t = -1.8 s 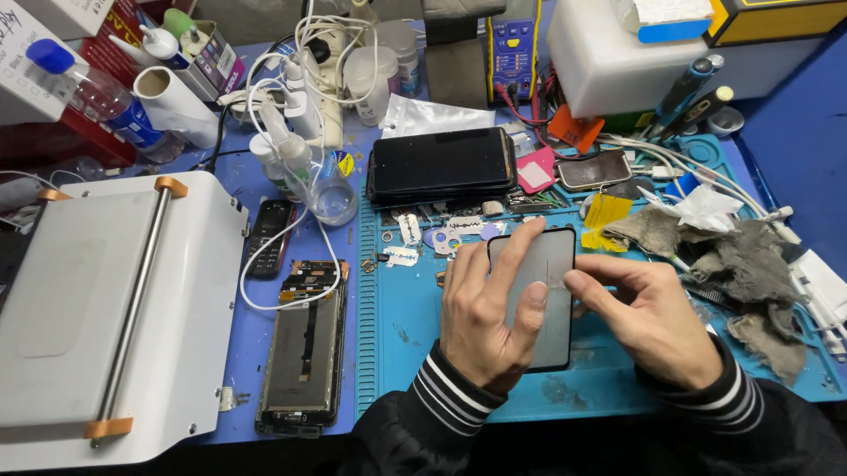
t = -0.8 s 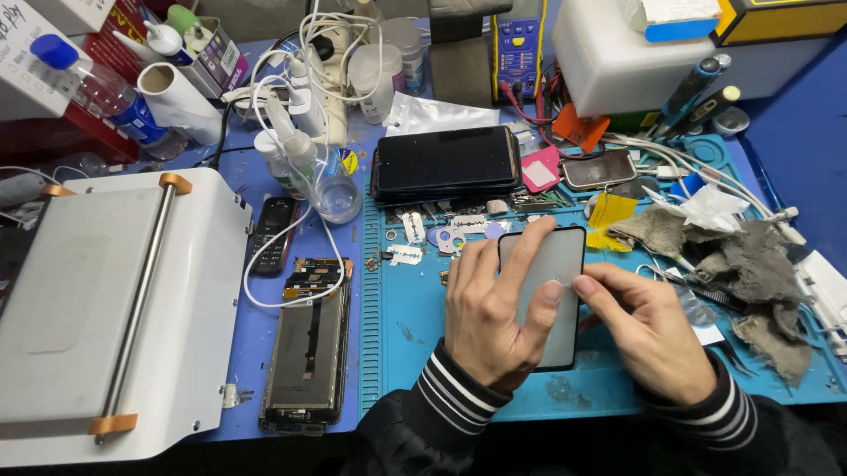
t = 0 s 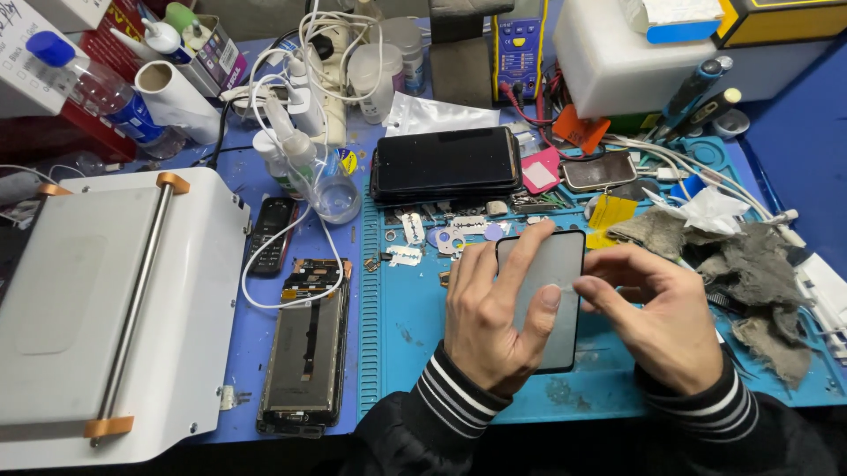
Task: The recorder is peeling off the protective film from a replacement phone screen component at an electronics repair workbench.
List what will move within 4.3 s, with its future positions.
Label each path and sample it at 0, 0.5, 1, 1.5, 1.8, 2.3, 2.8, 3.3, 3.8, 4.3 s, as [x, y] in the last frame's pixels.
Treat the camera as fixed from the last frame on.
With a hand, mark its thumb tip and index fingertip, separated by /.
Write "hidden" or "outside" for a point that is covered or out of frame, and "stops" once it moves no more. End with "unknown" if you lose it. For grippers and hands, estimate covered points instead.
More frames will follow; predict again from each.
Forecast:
right hand: [580, 283]/[578, 262] [592, 287]/[571, 275] [583, 289]/[572, 285] [578, 285]/[578, 271] [587, 277]/[582, 280] [583, 289]/[581, 285] [579, 302]/[571, 279] [580, 307]/[582, 291] [572, 297]/[568, 289] [564, 291]/[565, 297]

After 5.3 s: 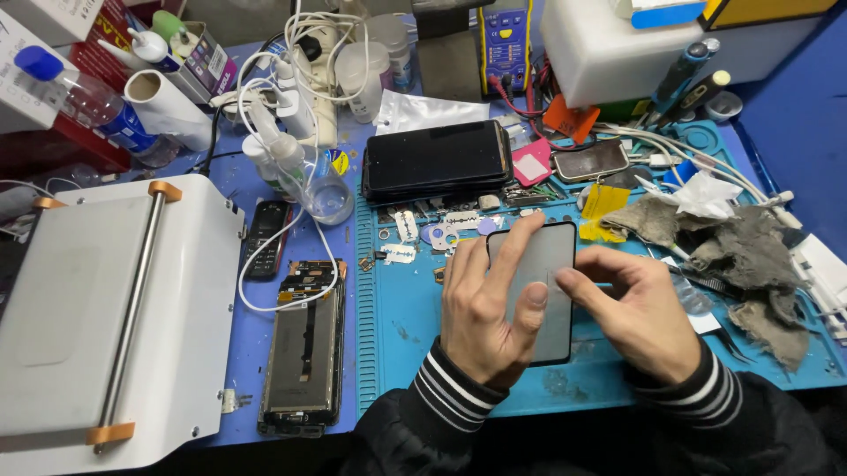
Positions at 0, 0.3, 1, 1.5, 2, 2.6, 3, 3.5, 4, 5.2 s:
left hand: [540, 287]/[534, 214] [540, 289]/[531, 211] [540, 289]/[531, 210] [538, 289]/[530, 216] [539, 283]/[532, 217] [539, 286]/[533, 218] [537, 283]/[530, 216] [539, 286]/[533, 218] [538, 285]/[531, 217] [519, 302]/[527, 217]
right hand: [564, 277]/[557, 279] [555, 283]/[544, 278] [553, 287]/[546, 273] [552, 293]/[545, 283] [559, 290]/[553, 279] [569, 295]/[564, 275] [566, 287]/[576, 283] [567, 283]/[574, 279] [558, 282]/[555, 290] [565, 288]/[562, 288]

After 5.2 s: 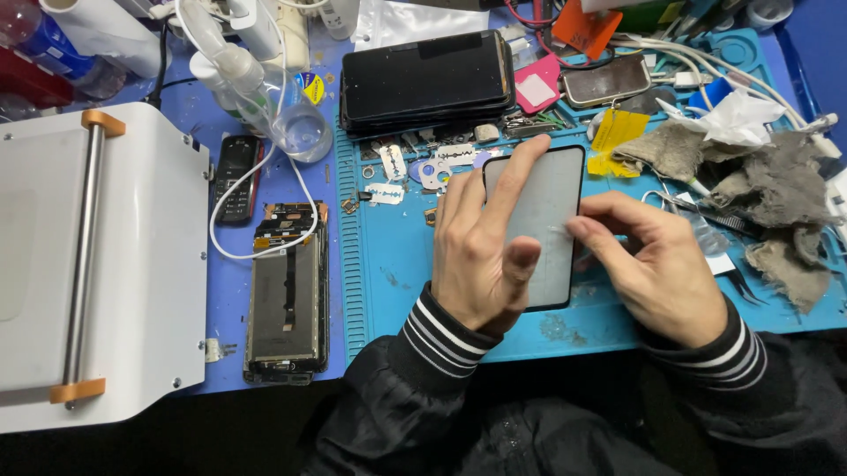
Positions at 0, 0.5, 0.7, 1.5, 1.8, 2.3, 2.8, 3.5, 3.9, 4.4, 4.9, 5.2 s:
left hand: [527, 247]/[538, 141] [538, 244]/[540, 136] [545, 239]/[543, 134] [544, 244]/[542, 137] [545, 243]/[544, 138] [542, 242]/[543, 138] [540, 249]/[541, 146] [537, 252]/[539, 149] [538, 251]/[538, 147] [538, 252]/[540, 148] [510, 265]/[533, 147] [517, 267]/[536, 149]
right hand: [573, 227]/[568, 227] [564, 217]/[570, 239] [566, 226]/[555, 231] [569, 236]/[558, 239] [579, 220]/[576, 236] [571, 235]/[562, 234] [571, 249]/[559, 240] [564, 245]/[558, 231] [557, 242]/[554, 240] [552, 239]/[540, 231] [547, 228]/[539, 226] [550, 251]/[539, 225]

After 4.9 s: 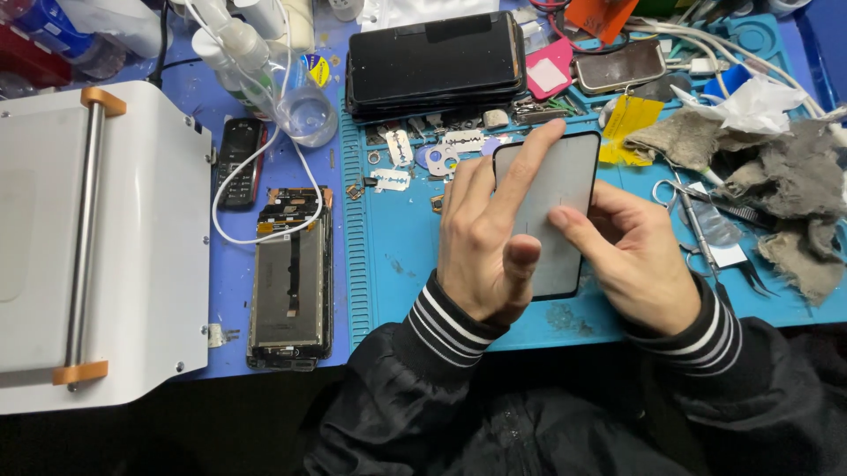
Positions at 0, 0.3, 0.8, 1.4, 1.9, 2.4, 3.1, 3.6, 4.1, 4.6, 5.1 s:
left hand: [527, 249]/[549, 129] [535, 250]/[552, 131] [534, 246]/[549, 131] [541, 251]/[552, 132] [547, 248]/[551, 130] [550, 251]/[553, 132] [546, 245]/[552, 132] [547, 244]/[552, 131] [526, 227]/[552, 128] [539, 214]/[548, 127] [548, 218]/[552, 122]
right hand: [557, 216]/[549, 214] [560, 239]/[548, 213] [550, 230]/[538, 198] [552, 233]/[546, 211] [549, 228]/[544, 225] [562, 242]/[549, 228] [572, 234]/[567, 223] [575, 232]/[567, 230] [576, 239]/[567, 224] [573, 235]/[560, 221] [567, 232]/[558, 235]

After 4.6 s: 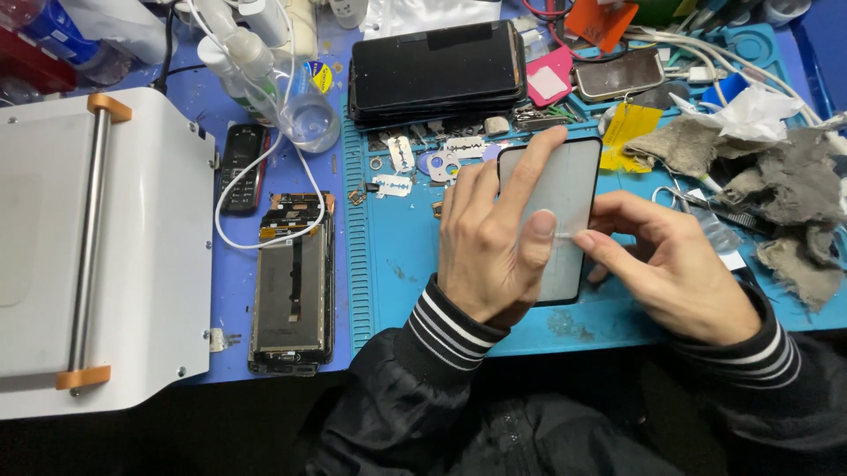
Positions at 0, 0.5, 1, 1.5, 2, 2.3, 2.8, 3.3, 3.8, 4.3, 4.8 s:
left hand: [549, 218]/[556, 131] [558, 222]/[561, 126] [565, 232]/[565, 123] stops
right hand: [580, 239]/[566, 224] [574, 236]/[564, 238] [587, 228]/[586, 232] [581, 228]/[585, 242] [581, 253]/[558, 231] [581, 235]/[574, 237] [584, 227]/[580, 238] [591, 227]/[583, 228] [585, 235]/[579, 224] [587, 258]/[569, 226] [586, 248]/[583, 238]

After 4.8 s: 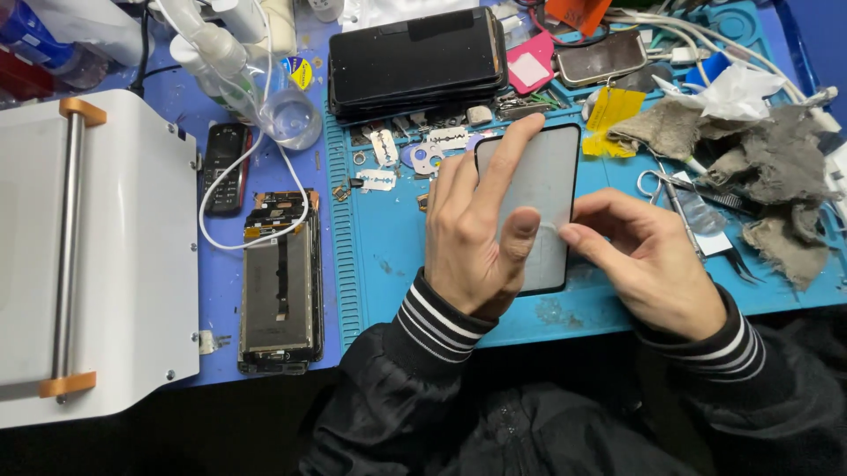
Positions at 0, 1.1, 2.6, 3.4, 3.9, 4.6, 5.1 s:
right hand: [566, 233]/[563, 223] [550, 220]/[551, 230] [545, 235]/[533, 226] [545, 240]/[532, 228] [535, 240]/[527, 224] [535, 237]/[522, 199] [532, 235]/[516, 207]

